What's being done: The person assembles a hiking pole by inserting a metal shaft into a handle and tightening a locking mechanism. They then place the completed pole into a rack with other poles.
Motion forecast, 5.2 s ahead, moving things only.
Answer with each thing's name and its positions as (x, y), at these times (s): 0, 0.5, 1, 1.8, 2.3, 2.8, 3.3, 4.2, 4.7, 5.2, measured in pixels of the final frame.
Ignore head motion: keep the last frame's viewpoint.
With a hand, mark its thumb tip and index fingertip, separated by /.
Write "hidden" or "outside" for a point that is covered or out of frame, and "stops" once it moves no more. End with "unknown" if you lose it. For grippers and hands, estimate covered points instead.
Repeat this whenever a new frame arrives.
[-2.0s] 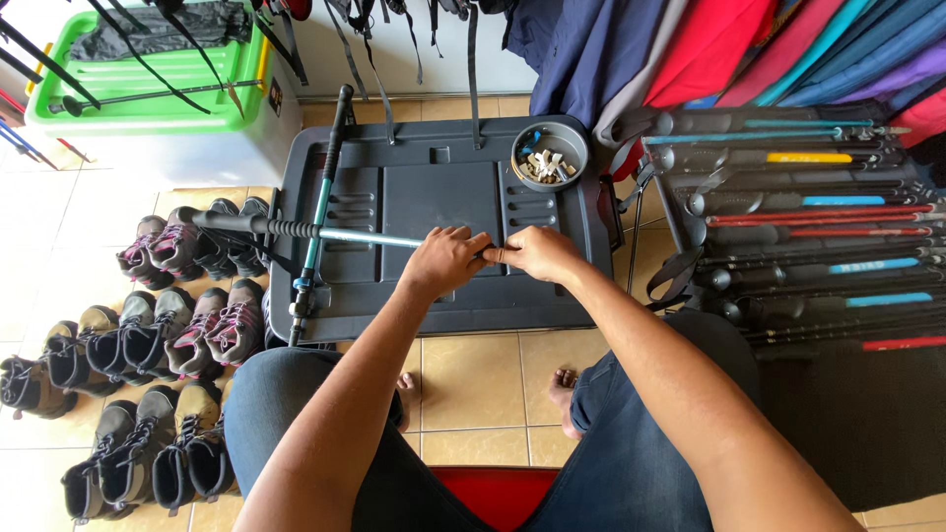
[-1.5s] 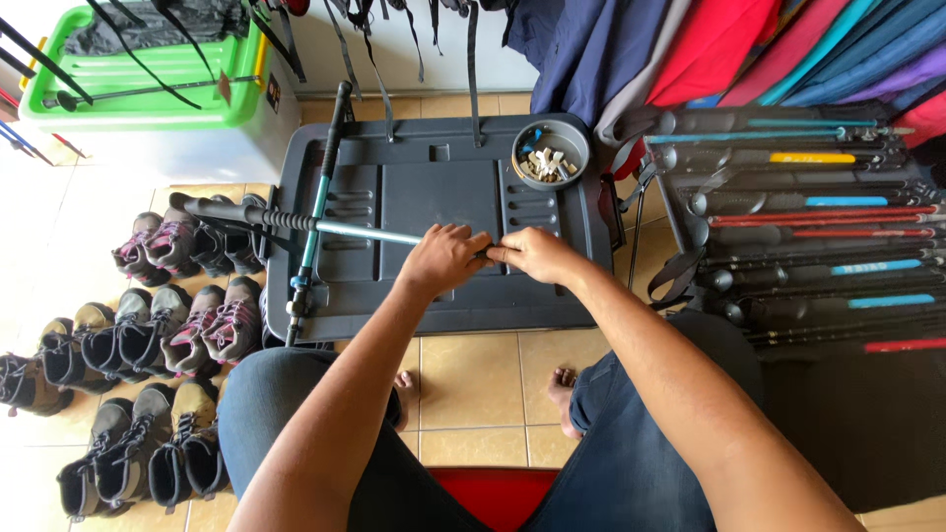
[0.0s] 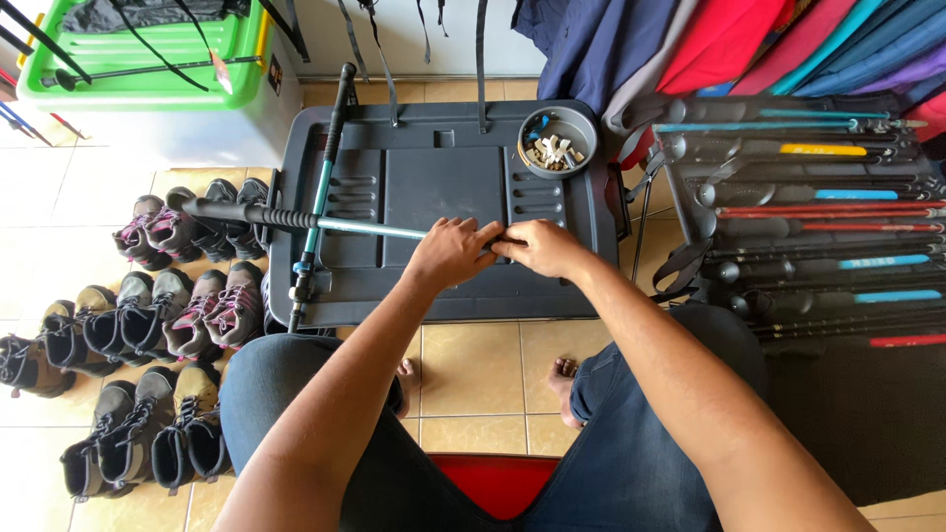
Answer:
light-blue pole handle section with black grip: (334, 223) (337, 229) (316, 234) (311, 242) (318, 250) (316, 248) (318, 255) (326, 264) stops
thin silver pole shaft with tip: hidden hidden hidden (524, 238) (570, 242) (579, 237) (586, 238) (603, 241) stops
left hand: (495, 254)/(496, 228) (499, 250)/(496, 227) (501, 251)/(486, 229) (495, 250)/(477, 233) (499, 254)/(483, 237) (494, 253)/(479, 236) (497, 257)/(482, 239) (504, 260)/(486, 244) (505, 254)/(497, 238) (503, 255)/(495, 240)
right hand: (488, 249)/(509, 259) (491, 245)/(528, 260) (502, 252)/(516, 248) (511, 243)/(552, 253) (494, 251)/(498, 246) (506, 237)/(531, 251) (496, 253)/(499, 245) (504, 249)/(533, 258) (502, 245)/(514, 249) (502, 246)/(518, 254)

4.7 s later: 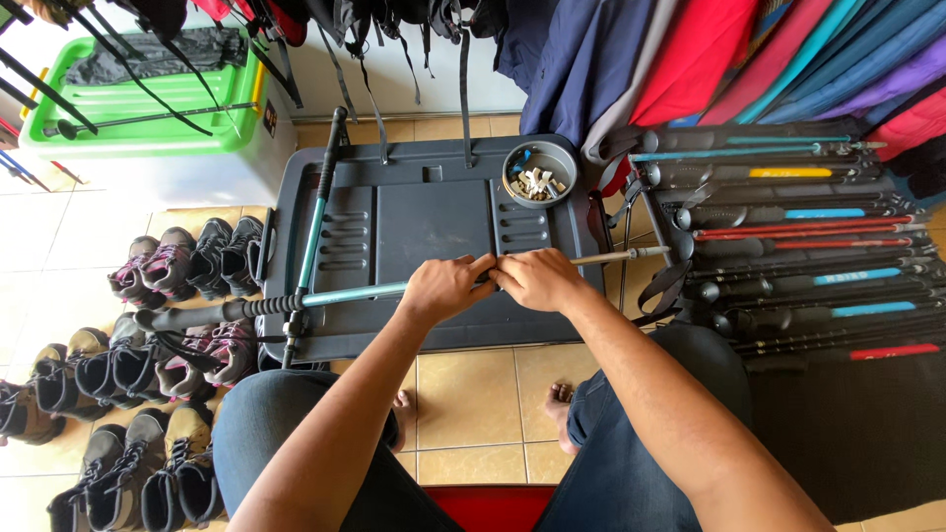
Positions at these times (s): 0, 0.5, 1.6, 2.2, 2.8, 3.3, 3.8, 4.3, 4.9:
light-blue pole handle section with black grip: (316, 299) (318, 296) (332, 279) (318, 289) (276, 298) (315, 285) (317, 298) (320, 302) (329, 294)
thin silver pole shaft with tip: (579, 260) (584, 262) (595, 283) (591, 256) (615, 266) (576, 266) (533, 256) (522, 252) (504, 268)
left hand: (494, 282)/(486, 267) (493, 283)/(484, 269) (498, 292)/(498, 270) (483, 279)/(481, 260) (431, 253)/(413, 244) (480, 278)/(474, 257) (452, 266)/(450, 245) (442, 258)/(433, 237) (442, 260)/(442, 242)
right hand: (491, 274)/(503, 277) (491, 274)/(507, 282) (499, 283)/(509, 298) (486, 275)/(497, 275) (537, 250)/(547, 274) (492, 271)/(493, 275) (508, 263)/(511, 258) (532, 261)/(522, 251) (514, 265)/(499, 260)

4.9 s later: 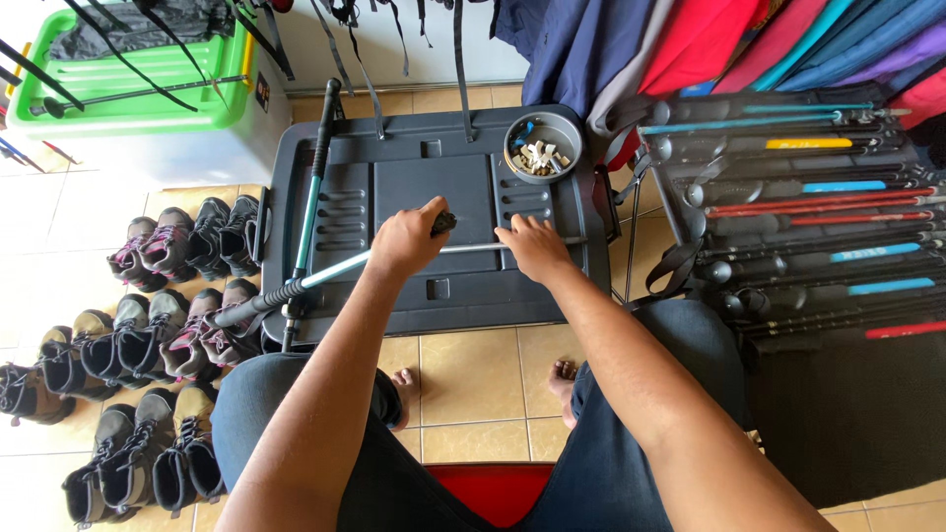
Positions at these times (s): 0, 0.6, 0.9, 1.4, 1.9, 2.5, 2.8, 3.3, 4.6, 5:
light-blue pole handle section with black grip: (325, 275) (337, 273) (339, 274) (358, 262) (356, 253) (341, 253) (339, 249) (332, 252) (305, 243) (294, 243)
thin silver pole shaft with tip: (506, 245) (500, 239) (489, 234) stops
silver pole shaft with black lock clamp: hidden hidden hidden hidden hidden (516, 235) (516, 240) (517, 238) (558, 220) (563, 217)
left hand: (441, 238)/(441, 219) (453, 245)/(450, 232) (454, 250)/(456, 235) (457, 245)/(455, 232) (469, 239)/(466, 229) (459, 245)/(454, 241) (467, 249)/(454, 246) (467, 244)/(452, 246) (439, 239)/(418, 240) (431, 239)/(411, 235)
right hand: (516, 242)/(501, 236) (508, 236)/(511, 233) (464, 252)/(461, 222) (513, 230)/(507, 208) (503, 245)/(501, 224) (524, 243)/(526, 235) (503, 249)/(510, 248) (489, 249)/(509, 247) (516, 228)/(548, 234) (533, 223)/(565, 235)

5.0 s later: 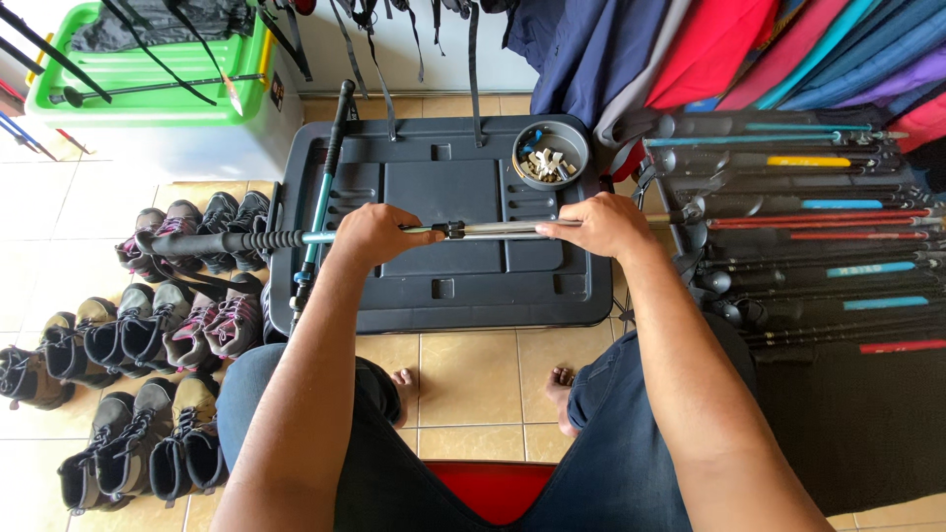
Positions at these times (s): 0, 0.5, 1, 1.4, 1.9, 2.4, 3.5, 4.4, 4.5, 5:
light-blue pole handle section with black grip: (307, 236) (295, 238) (346, 249) (339, 247) (337, 248) (333, 237) (333, 246) (365, 252) (368, 256) (281, 271)
silver pole shaft with black lock clamp: (571, 223) (571, 226) (603, 245) (614, 230) (613, 234) (623, 231) (641, 229) (651, 229) (646, 230) (516, 220)
left hand: (441, 239)/(420, 235) (432, 242)/(413, 237) (470, 260)/(452, 252) (467, 246)/(443, 254) (468, 251)/(445, 256) (476, 245)/(450, 244) (469, 249)/(449, 248) (470, 250)/(460, 228) (475, 257)/(471, 241) (383, 225)/(379, 210)
right hand: (541, 227)/(572, 241) (546, 230)/(578, 244) (494, 253)/(506, 254) (494, 240)/(524, 249) (491, 246)/(519, 250) (487, 237)/(524, 244) (488, 239)/(532, 246) (497, 251)/(534, 243) (478, 260)/(510, 251) (543, 228)/(537, 220)

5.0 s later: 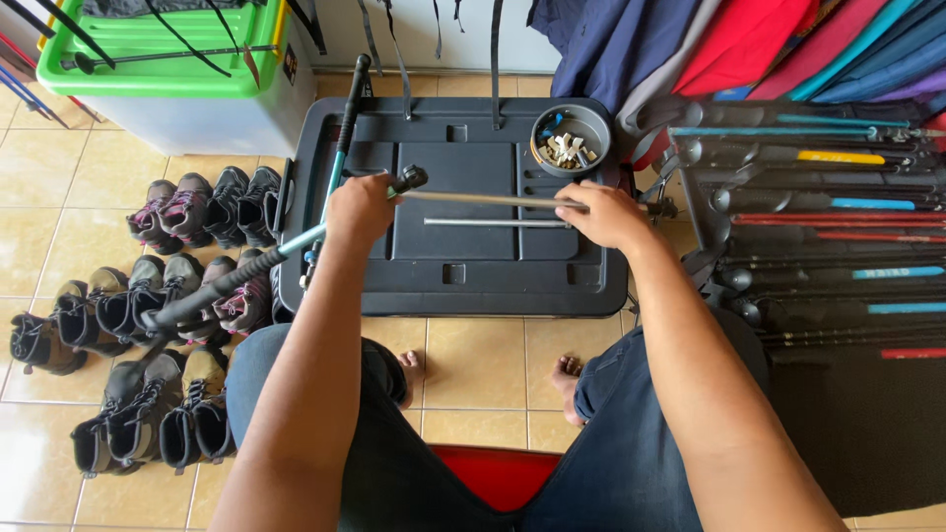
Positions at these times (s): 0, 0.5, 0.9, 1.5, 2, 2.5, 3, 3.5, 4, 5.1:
light-blue pole handle section with black grip: (293, 245) (356, 243) (360, 244) (365, 245) (371, 250) (366, 246) (385, 231) (436, 204) (453, 227) (461, 224)
thin silver pole shaft with tip: (511, 223) (511, 223) (511, 223) (493, 215) (450, 207) (443, 201) (444, 201) (444, 201) (444, 201) (447, 214)
silver pole shaft with black lock clamp: (535, 202) (495, 197) (486, 200) (480, 191) (480, 191) (480, 191) (480, 191) (480, 191) (480, 191) (482, 208)
left hand: (396, 202)/(393, 187) (451, 227)/(454, 229) (455, 229)/(455, 232) (463, 235)/(462, 238) (461, 239)/(460, 243) (457, 234)/(455, 243) (481, 239)/(477, 246) (438, 215)/(430, 204) (453, 244)/(450, 225) (407, 231)/(408, 211)
right hand: (560, 212)/(555, 204) (526, 201)/(521, 196) (520, 209)/(517, 199) (522, 226)/(521, 219) (477, 211)/(479, 216) (486, 200)/(492, 197) (512, 241)/(514, 244) (565, 203)/(565, 189) (577, 232)/(578, 216) (550, 230)/(550, 205)

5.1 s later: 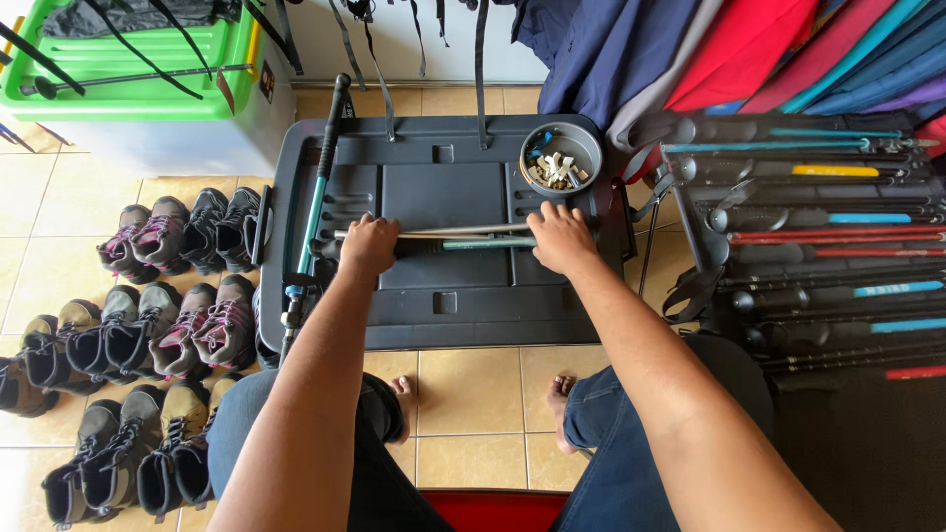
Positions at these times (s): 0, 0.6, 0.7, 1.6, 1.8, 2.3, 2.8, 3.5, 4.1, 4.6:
light-blue pole handle section with black grip: (446, 245) (495, 244) (512, 249) (827, 399) (855, 413) (855, 419) (847, 413) (846, 409) (857, 411) (855, 410)
thin silver pole shaft with tip: (432, 236) (485, 239) (504, 243) (838, 391) (871, 406) (875, 416) (869, 406) (864, 401) (875, 403) (873, 402)
silver pole shaft with black lock clamp: (467, 229) (519, 232) (537, 236) (885, 386) (918, 405) (933, 411) (919, 396) (911, 394) (926, 395) (923, 392)
left hand: (391, 254)/(391, 233) (442, 255)/(441, 238) (453, 264)/(453, 247) (737, 421)/(768, 371) (776, 439)/(809, 387) (767, 439)/(808, 394) (771, 441)/(817, 396) (759, 425)/(806, 392) (761, 421)/(807, 395) (778, 417)/(814, 400)
right hand: (538, 249)/(536, 224) (575, 245)/(561, 219) (594, 247)/(578, 221) (926, 388)/(943, 363) outside outside outside outside outside outside

